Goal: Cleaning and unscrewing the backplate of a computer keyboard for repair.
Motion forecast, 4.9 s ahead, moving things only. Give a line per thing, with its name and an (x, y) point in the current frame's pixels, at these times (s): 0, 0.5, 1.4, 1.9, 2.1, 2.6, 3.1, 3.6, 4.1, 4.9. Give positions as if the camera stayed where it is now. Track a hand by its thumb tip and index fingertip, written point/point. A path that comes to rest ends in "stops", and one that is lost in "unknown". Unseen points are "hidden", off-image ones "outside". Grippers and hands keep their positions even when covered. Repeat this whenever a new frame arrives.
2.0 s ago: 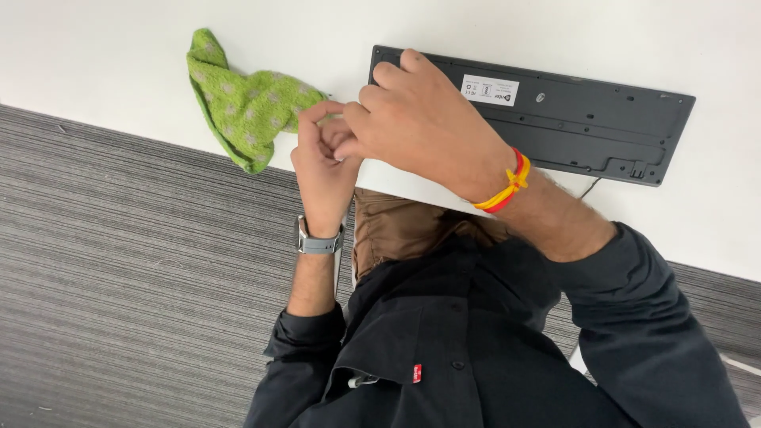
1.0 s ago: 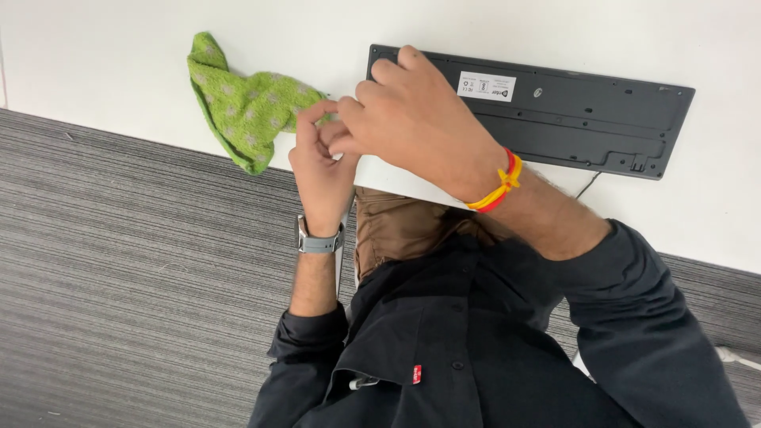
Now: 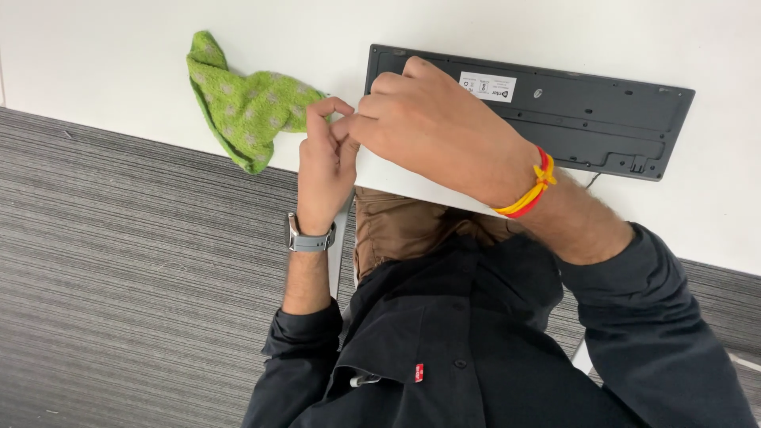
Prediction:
slim silver precision screwdriver: hidden hidden hidden hidden hidden (373, 131) (398, 117) (432, 54) (399, 25) (356, 48)
left hand: (355, 128)/(341, 107) (382, 148)/(369, 130) (370, 136)/(352, 105) (385, 143)/(367, 107) (379, 139)/(357, 112) (379, 137)/(346, 95) (372, 147)/(364, 116) (371, 147)/(357, 120) (366, 123)/(349, 105) (366, 126)/(353, 107)
right hand: (375, 129)/(356, 123) (364, 126)/(379, 130) (353, 139)/(377, 127) (368, 145)/(380, 131) (355, 149)/(384, 131) (368, 153)/(377, 133) (378, 140)/(368, 125) (412, 88)/(414, 74) (374, 52)/(384, 24) (345, 59)/(349, 53)

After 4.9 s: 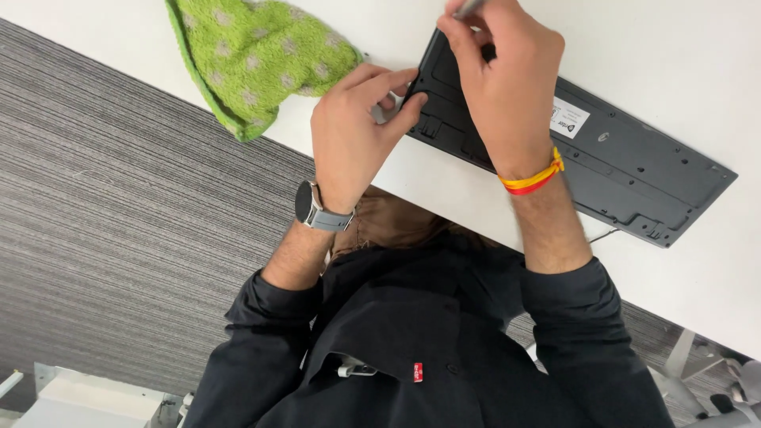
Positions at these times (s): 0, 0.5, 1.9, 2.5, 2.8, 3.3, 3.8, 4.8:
slim silver precision screwdriver: (467, 8) outside (463, 7) (483, 14) (468, 14) (476, 9) (501, 36) (489, 16)
left hand: (421, 100)/(415, 72) (477, 18)/(446, 0) (440, 53)/(448, 6) (494, 17)/outside (519, 31)/outside (502, 17)/outside (541, 71)/(543, 24) (505, 21)/outside
right hand: (447, 14)/(457, 9) (439, 21)/(461, 11) (440, 22)/(468, 11) (459, 41)/outside (449, 23)/(464, 4) (459, 23)/outside (453, 21)/(472, 13) (474, 43)/outside

